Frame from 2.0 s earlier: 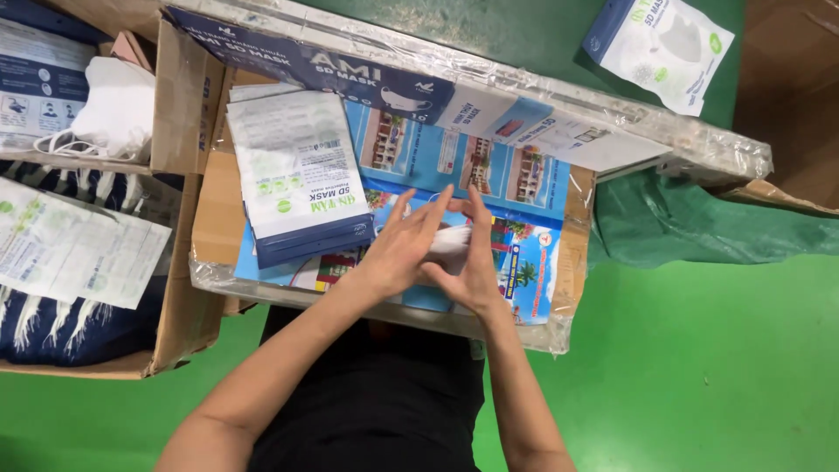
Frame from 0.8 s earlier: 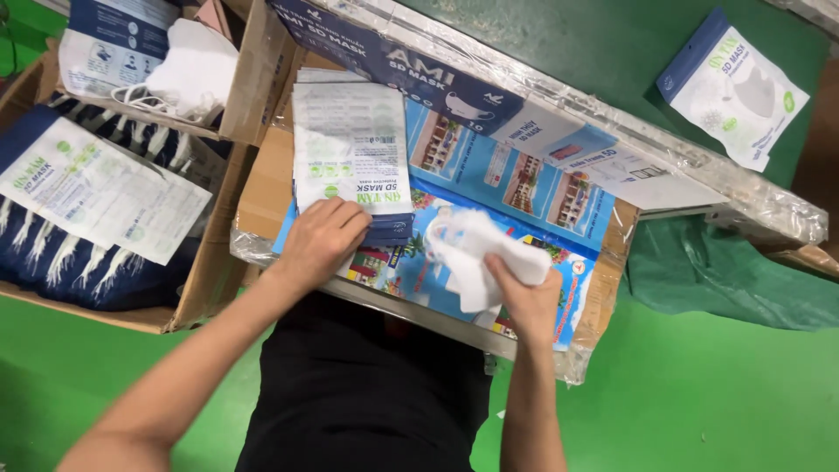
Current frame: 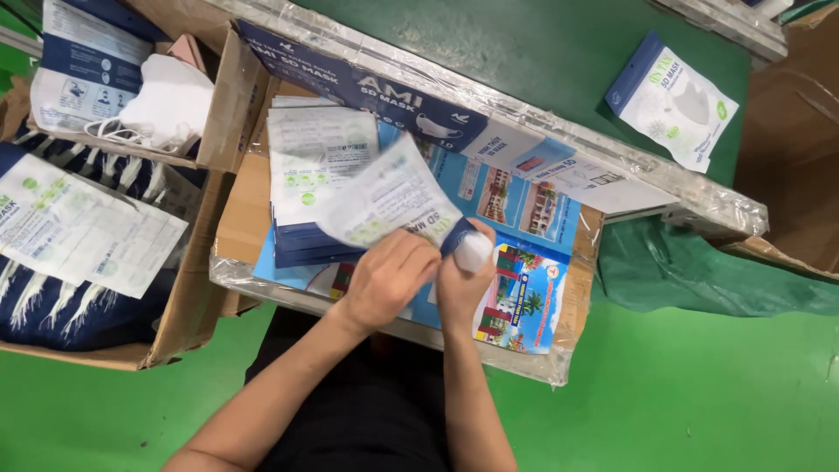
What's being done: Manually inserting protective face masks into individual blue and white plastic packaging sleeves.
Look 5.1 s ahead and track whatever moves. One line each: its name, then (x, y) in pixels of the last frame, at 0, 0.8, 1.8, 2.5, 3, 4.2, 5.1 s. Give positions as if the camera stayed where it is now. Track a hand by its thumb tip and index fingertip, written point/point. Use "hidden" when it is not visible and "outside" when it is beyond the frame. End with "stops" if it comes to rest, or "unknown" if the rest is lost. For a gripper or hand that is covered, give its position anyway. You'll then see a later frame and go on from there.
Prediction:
stack of white face masks: (472, 252) (497, 227) hidden hidden hidden hidden hidden
blue and white mask sleeve: (393, 206) (441, 203) (463, 252) (740, 118) stops
stack of white face masks: hidden hidden outside (518, 189) (462, 266) (446, 271) (478, 246)
blue and white mask sleeve: (319, 170) (319, 170) (319, 170) (319, 170) (319, 170) (334, 175) (389, 186)
left hand: (416, 256)/(419, 245) (451, 313)/(461, 293) (459, 220)/(448, 207) (472, 189)/(504, 149) (447, 295)/(457, 207) (392, 259)/(397, 242) (421, 260)/(418, 250)
right hand: (445, 241)/(464, 226) (477, 248)/(478, 230) (510, 237)/(552, 195) (537, 203)/(572, 162) (443, 280)/(481, 224) (458, 280)/(459, 258) (446, 239)/(464, 217)

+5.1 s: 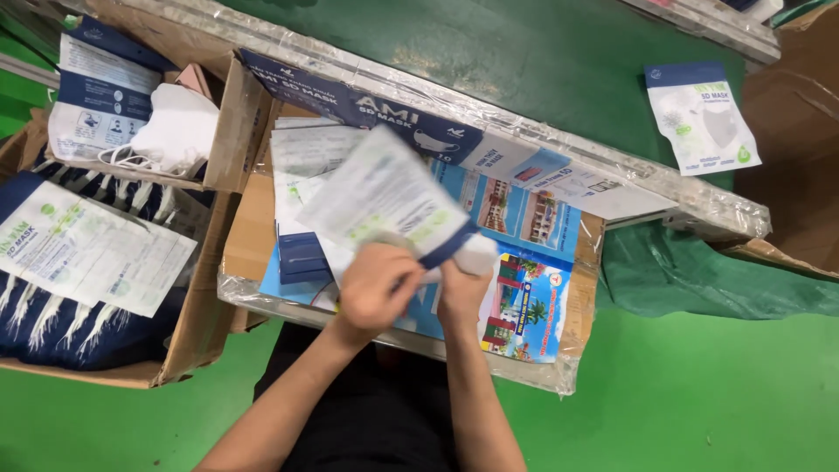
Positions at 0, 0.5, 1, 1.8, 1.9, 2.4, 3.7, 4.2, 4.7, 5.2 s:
stack of white face masks: (475, 254) (473, 237) hidden hidden hidden hidden hidden hidden hidden hidden
blue and white mask sleeve: (387, 203) (391, 207) (441, 277) (459, 243) (621, 162) (698, 124) stops
stack of white face masks: hidden hidden hidden outside outside (509, 116) (575, 309) (503, 299) (489, 346) (434, 281)
blue and white mask sleeve: (334, 249) (334, 249) (334, 249) (334, 249) (334, 249) (334, 249) (334, 249) (334, 249) (334, 249) (371, 215)
left hand: (418, 270)/(415, 260) (413, 267)/(410, 249) (442, 267)/(446, 254) (449, 184)/(439, 169) (431, 67)/outside (458, 111)/(483, 91) unknown
right hand: (444, 251)/(460, 229) (442, 258)/(440, 244) (462, 278)/(455, 273) (503, 237)/(527, 206) (619, 189)/(673, 181) (547, 194)/(599, 143) (560, 300)/(581, 276) (497, 317)/(503, 294) (475, 351)/(476, 317) (446, 283)/(442, 270)

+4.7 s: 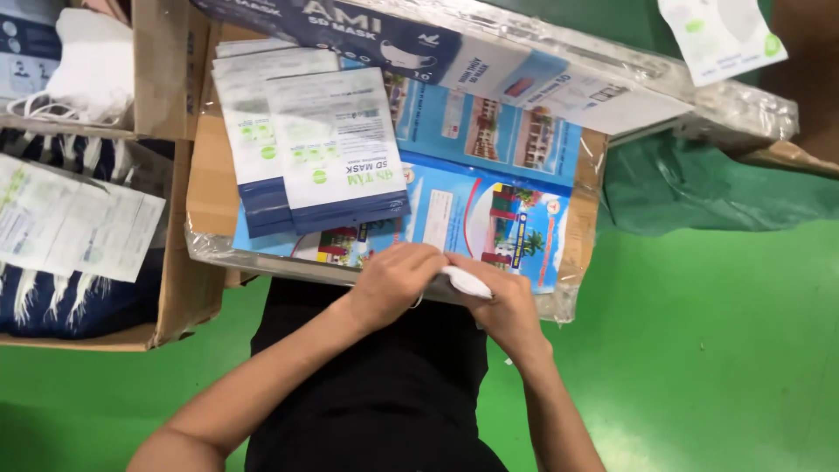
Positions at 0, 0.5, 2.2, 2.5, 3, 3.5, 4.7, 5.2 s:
stack of white face masks: (465, 281) (404, 211) (509, 202) (515, 203) (515, 270) hidden hidden hidden
blue and white mask sleeve: (338, 147) (334, 137) (405, 137) (379, 141) (421, 206) (459, 244) outside outside
stack of white face masks: hidden hidden hidden hidden hidden outside (512, 4) (449, 214)
left hand: (429, 268)/(434, 253) (347, 221)/(369, 203) unknown
right hand: (457, 285)/(457, 249) (422, 213)/(419, 198) (464, 211)/(462, 196) (466, 217)/(467, 196) (504, 271)/(505, 253) (564, 237)/(589, 196) (583, 122)/(633, 57) (454, 230)/(498, 166)

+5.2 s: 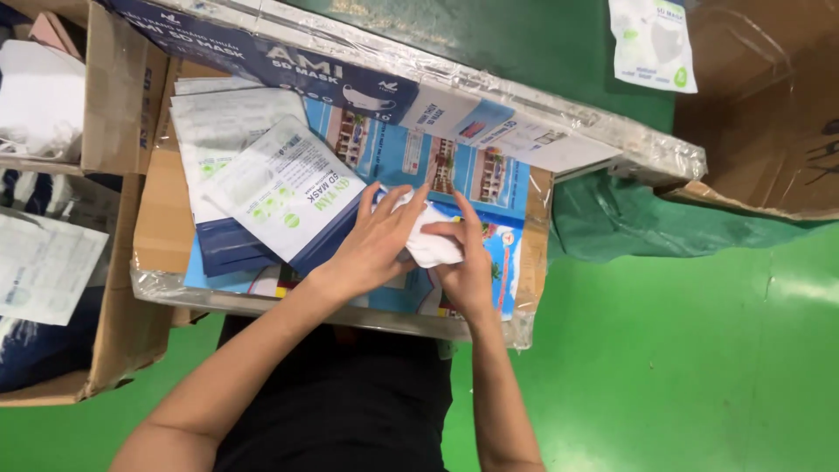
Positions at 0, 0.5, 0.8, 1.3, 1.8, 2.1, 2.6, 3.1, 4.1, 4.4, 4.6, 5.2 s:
stack of white face masks: (430, 233) (431, 228) (426, 240) (414, 236) (386, 241) (442, 229) (408, 231) hidden hidden hidden hidden hidden
blue and white mask sleeve: (291, 197) (291, 197) (291, 197) (288, 199) (321, 182) (367, 184) (348, 157) (375, 188) (402, 260) (444, 242) (541, 139) (632, 40)
stack of white face masks: hidden hidden hidden hidden hidden hidden hidden outside outside outside outside (437, 144)
left hand: (421, 263)/(426, 181) (415, 233)/(427, 172) (384, 234)/(389, 212) (334, 245)/(337, 235) (359, 226)/(357, 216) (399, 242)/(392, 232) (372, 211)/(363, 195) (401, 261)/(404, 247) (378, 248)/(369, 252) (440, 239)/(424, 231) (420, 95)/(387, 10) (414, 165)/(434, 129)
right hand: (424, 251)/(462, 192) (436, 240)/(441, 211) (450, 253)/(451, 235) (442, 240)/(442, 223) (405, 237)/(408, 225) (427, 225)/(437, 208) (407, 239)/(405, 225) (417, 232)/(423, 212) (476, 244)/(511, 213) (474, 241)/(504, 196) (562, 161)/(620, 154) (462, 158)/(490, 117)

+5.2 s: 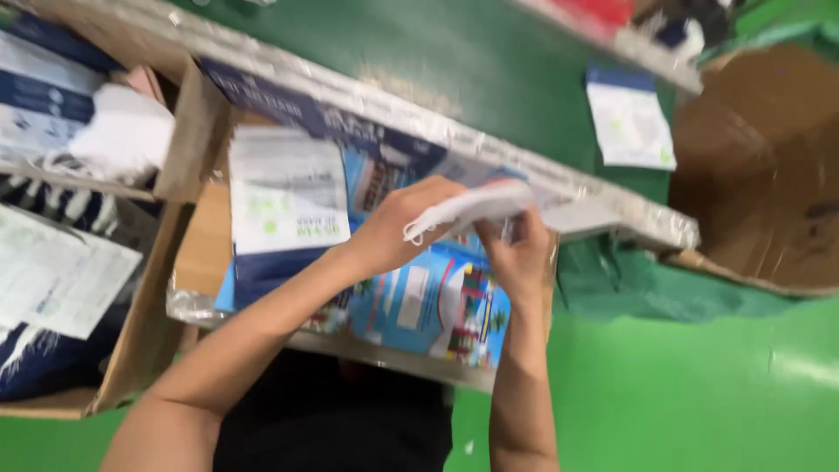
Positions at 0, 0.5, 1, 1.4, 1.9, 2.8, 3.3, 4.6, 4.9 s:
stack of white face masks: (475, 207) (418, 290) (422, 346) (399, 309) (427, 300) (404, 314) (368, 269) (465, 277) (445, 325)
single white face mask: hidden (418, 256) (422, 247) (446, 321) hidden hidden hidden hidden hidden
blue and white mask sleeve: (288, 207) (288, 207) (288, 207) (288, 207) (288, 207) (288, 207) (290, 222) (386, 231) (393, 296)
left hand: (444, 224)/(463, 196) (412, 322)/(417, 246) (406, 347)/(416, 334) (385, 313)/(393, 295) (405, 310)/(412, 244) (393, 306)/(395, 298) (306, 273)/(313, 262) (406, 339)/(409, 324) (401, 307)/(410, 269)
right hand: (483, 220)/(507, 188) (418, 307)/(450, 259) (419, 292)/(425, 268) (440, 310)/(437, 289) (438, 306)/(438, 288) (406, 315)/(418, 270) (388, 266)/(387, 246) (431, 287)/(434, 268) (423, 326)/(432, 316)

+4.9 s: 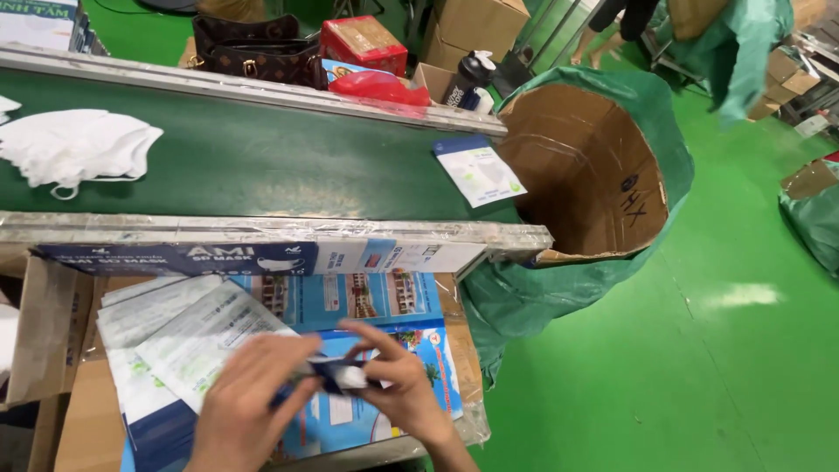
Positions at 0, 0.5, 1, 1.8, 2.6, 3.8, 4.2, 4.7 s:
blue and white mask sleeve: (321, 374) (348, 392) (441, 251) (465, 172) stops
stack of white face masks: (81, 147) (81, 147) (81, 147) (342, 332) (433, 355) (319, 361) (303, 369) (356, 329)
blue and white mask sleeve: (216, 347) (216, 347) (216, 347) (216, 347) (226, 335) (202, 354) (228, 351) (266, 297)
left hand: (313, 378)/(307, 339) (298, 366)/(292, 366) (317, 241)/(288, 208) (343, 364)/(331, 298) (290, 389)/(281, 337) (251, 410)/(255, 389) (283, 383)/(280, 363) (287, 353)/(264, 336)
right hand: (346, 388)/(350, 375) (387, 339)/(398, 304) (456, 262)/(487, 249) (381, 335)/(382, 314) (442, 329)/(432, 320) (349, 364)/(352, 347) (320, 375)/(329, 353) (342, 333)/(349, 313)

